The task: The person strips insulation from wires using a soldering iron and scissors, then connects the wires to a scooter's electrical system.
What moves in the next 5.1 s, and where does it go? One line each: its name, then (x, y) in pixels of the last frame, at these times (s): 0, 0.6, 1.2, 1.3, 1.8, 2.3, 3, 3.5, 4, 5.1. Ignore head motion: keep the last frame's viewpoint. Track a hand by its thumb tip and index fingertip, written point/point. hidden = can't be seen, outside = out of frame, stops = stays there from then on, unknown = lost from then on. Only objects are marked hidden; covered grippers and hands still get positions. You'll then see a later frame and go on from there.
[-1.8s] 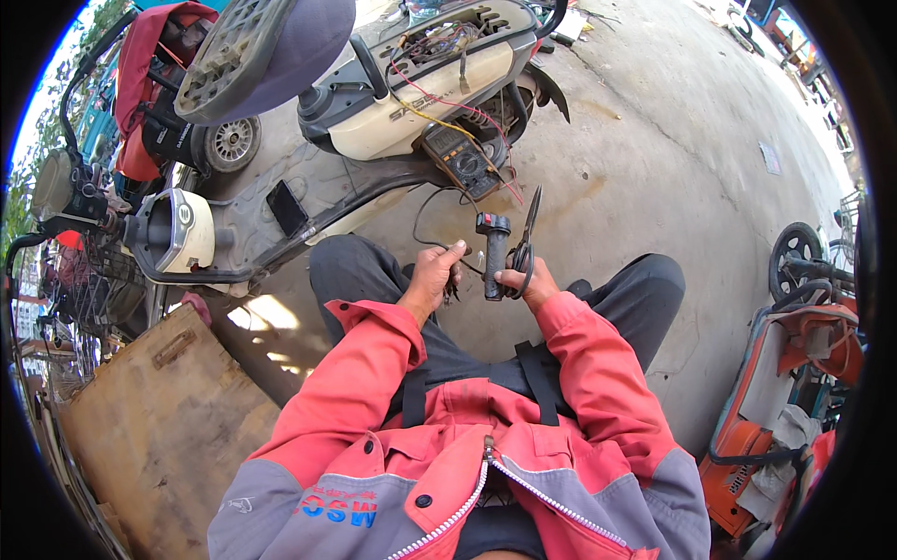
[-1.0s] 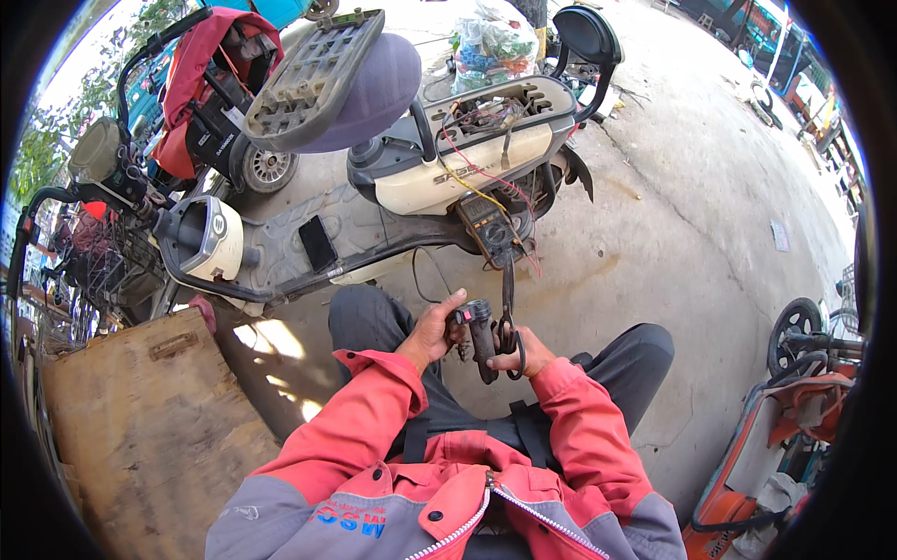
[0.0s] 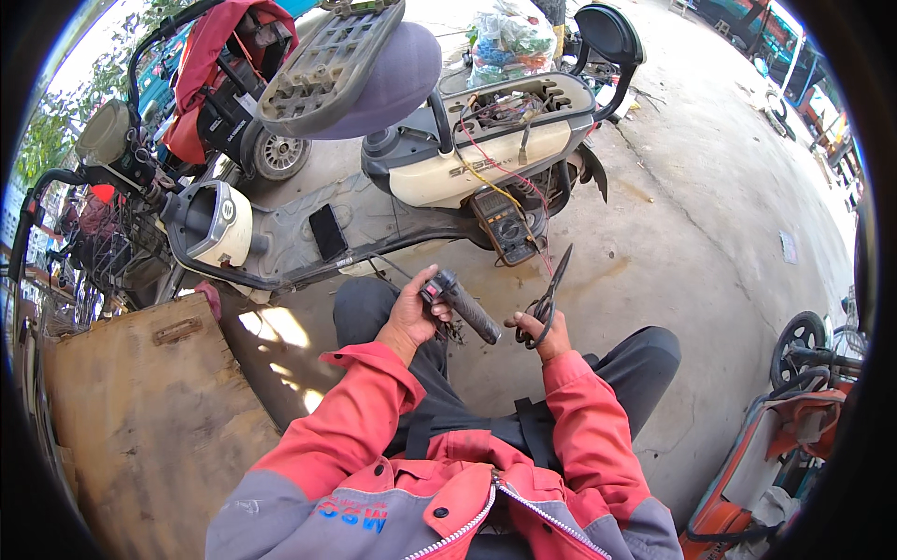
black throttle grip: (464, 304) (416, 221) (410, 216) (411, 218) (403, 215) stops
black cable with colored wires: (437, 319) (412, 248) (412, 248) (411, 246) (400, 239) (417, 257) (437, 265) stops
large black scissors: (547, 298) (536, 296) (537, 298) (536, 300) (513, 291) (496, 268) (503, 256) (516, 254) (520, 253) (530, 251)
left hand: (432, 265)/(439, 281) (384, 209)/(394, 217) (368, 210)/(391, 212) (371, 214)/(393, 213) (380, 218)/(405, 214) (401, 240)/(428, 231) (423, 253)/(447, 242) (426, 245)/(441, 241) stops
right hand: (519, 315)/(519, 324) (508, 313)/(517, 322) (509, 318)/(517, 326) (507, 319)/(516, 327) (484, 324)/(493, 323) (478, 293)/(485, 280) (473, 281)/(476, 274) (485, 271)/(492, 265) (488, 269)/(496, 264) (496, 266)/(502, 261)

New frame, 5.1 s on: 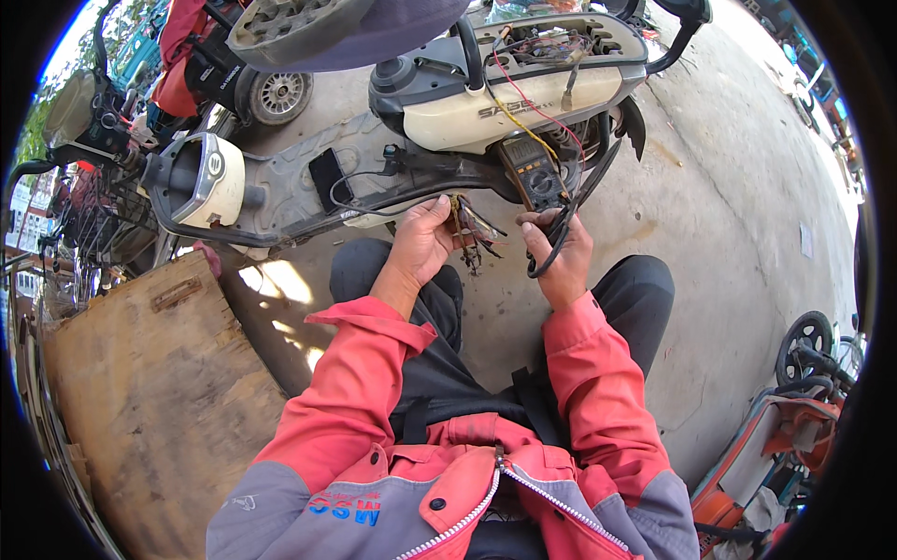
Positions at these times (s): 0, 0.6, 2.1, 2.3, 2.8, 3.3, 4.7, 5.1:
black cable with colored wires: (460, 220) (435, 201) (439, 202) (438, 202) (460, 225) stops
large black scissors: (570, 213) (511, 255) (505, 263) (510, 260) (543, 210) (497, 219) (511, 217) (510, 215)
left hand: (444, 195)/(464, 200) (408, 186)/(432, 184) (415, 188)/(438, 187) (414, 188)/(438, 187) (449, 206)/(469, 214) (468, 220)/(474, 239) (453, 204)/(461, 213) (451, 205)/(458, 212)
right hand: (530, 227)/(536, 222) (495, 282)/(496, 286) (502, 263)/(498, 294) (507, 262)/(504, 288) (500, 233)/(511, 221) (473, 235)/(487, 232) (481, 235)/(479, 247) (479, 236)/(474, 250)

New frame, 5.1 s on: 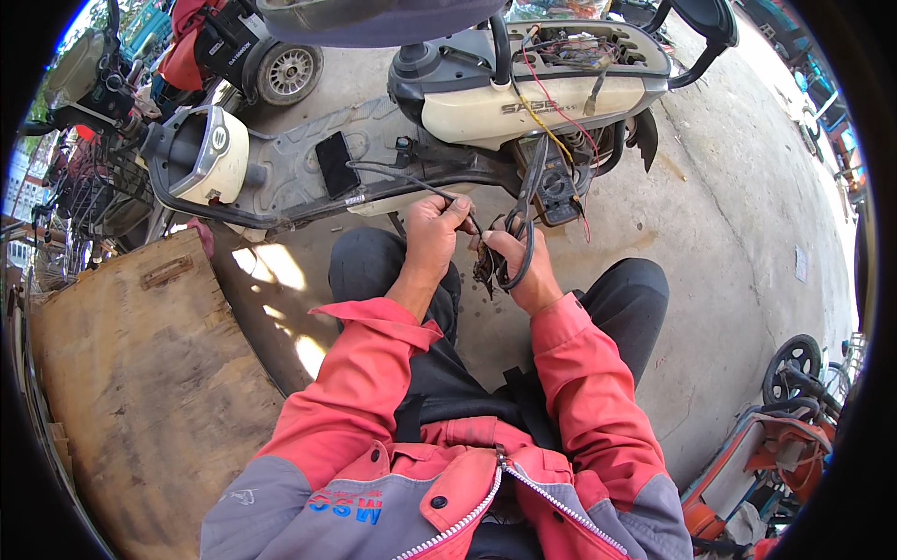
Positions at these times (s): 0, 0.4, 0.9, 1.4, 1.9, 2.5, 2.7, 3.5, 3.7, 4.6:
black cable with colored wires: (472, 224) (468, 221) (469, 225) (464, 226) (470, 228) (487, 227) (487, 226) (491, 223) (492, 226) (484, 218)
large black scissors: (524, 214) (523, 214) (519, 219) (518, 226) (534, 235) (540, 228) (537, 227) (546, 227) (548, 225) (562, 243)
left hand: (465, 199)/(471, 207) (457, 194)/(463, 201) (463, 193)/(470, 202) (449, 187)/(458, 196) (447, 180)/(460, 192) (493, 233)/(495, 230) (486, 228)/(488, 227) (491, 224)/(494, 226) (502, 233)/(500, 239) (484, 209)/(492, 224)
right hand: (492, 234)/(485, 246) (492, 236)/(484, 250) (483, 238)/(487, 249) (479, 240)/(488, 247) (492, 250)/(505, 255) (508, 242)/(523, 247) (505, 245)/(520, 249) (512, 242)/(526, 242) (517, 239)/(531, 240) (528, 256)/(561, 262)

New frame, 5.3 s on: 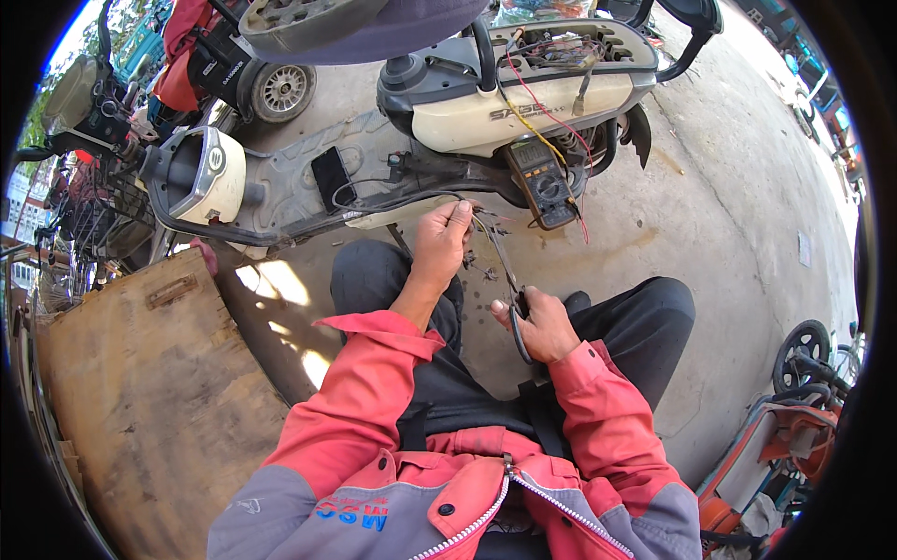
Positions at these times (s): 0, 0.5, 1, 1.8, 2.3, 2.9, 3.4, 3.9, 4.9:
large black scissors: (513, 290) (509, 273) (507, 266) (530, 258) (549, 254) (519, 269) (519, 279) (530, 277) (527, 271)
left hand: (468, 205)/(482, 213) (479, 211)/(490, 226) (488, 220)/(488, 245) (479, 214)/(493, 213) (475, 214)/(489, 209) (469, 208)/(481, 208) (460, 203)/(471, 203) (456, 202)/(468, 203) (481, 216)/(490, 219)
right hand: (492, 305)/(528, 314) (488, 290)/(523, 301) (485, 274)/(518, 290) (507, 260)/(518, 285) (524, 254)/(525, 272) (501, 276)/(510, 291) (502, 288)/(517, 304) (511, 288)/(532, 300) (506, 283)/(537, 285)

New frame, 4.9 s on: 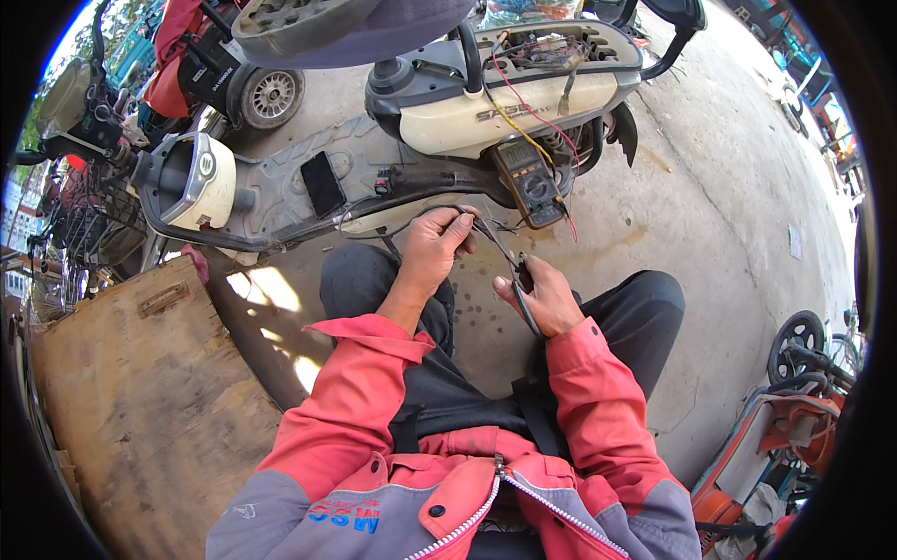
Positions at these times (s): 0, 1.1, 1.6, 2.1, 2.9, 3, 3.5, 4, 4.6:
black cable with colored wires: (462, 213) (476, 231) (479, 235) (469, 234) (411, 196) (414, 201) (458, 221) (469, 223) (470, 229)
large black scissors: (516, 270) (538, 245) (519, 223) (485, 220) (530, 256) (530, 246) (521, 234) (511, 237) (532, 235)
tangled wire scrap: hidden hidden hidden hidden (474, 286) (475, 288) (475, 306) stops
left hand: (469, 216)/(478, 219) (468, 217)/(492, 224) (470, 218)/(495, 229) (464, 210)/(486, 225) (388, 165)/(409, 179) (397, 165)/(418, 181) (440, 189)/(465, 204) (459, 198)/(484, 208) (481, 233)/(488, 236)
right hand: (495, 282)/(527, 284) (510, 256)/(524, 255) (500, 245)/(516, 222) (482, 244)/(499, 236) (502, 278)/(509, 272) (510, 271)/(515, 261) (489, 255)/(497, 252) (483, 258)/(492, 251) (506, 242)/(518, 247)

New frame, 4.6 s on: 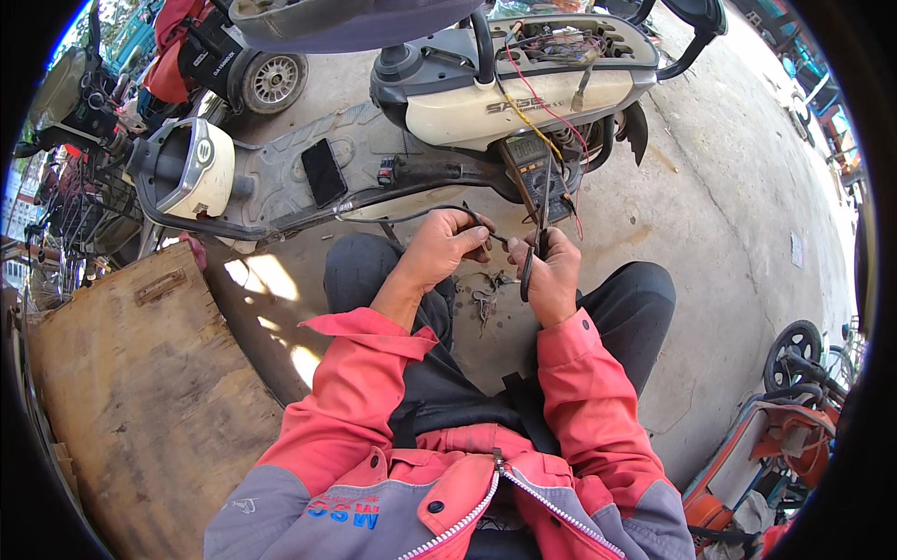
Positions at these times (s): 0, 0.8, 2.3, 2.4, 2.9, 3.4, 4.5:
black cable with colored wires: (476, 224) (489, 226) (520, 239) (530, 240) (545, 244) (536, 246) (543, 239)
large black scissors: (540, 232) (565, 218) (575, 206) (582, 210) (610, 215) (595, 220) (644, 222)
left hand: (488, 228)/(494, 232) (501, 233)/(495, 257) (513, 249)/(495, 272) (515, 254)/(495, 275) (512, 266)/(491, 291) (498, 244)/(487, 274) (477, 228)/(475, 261)
right hand: (513, 239)/(525, 244) (531, 226)/(534, 223) (549, 198)/(550, 206) (559, 198)/(558, 204) (588, 200)/(584, 206) (576, 209)/(570, 215) (609, 212)/(614, 221)

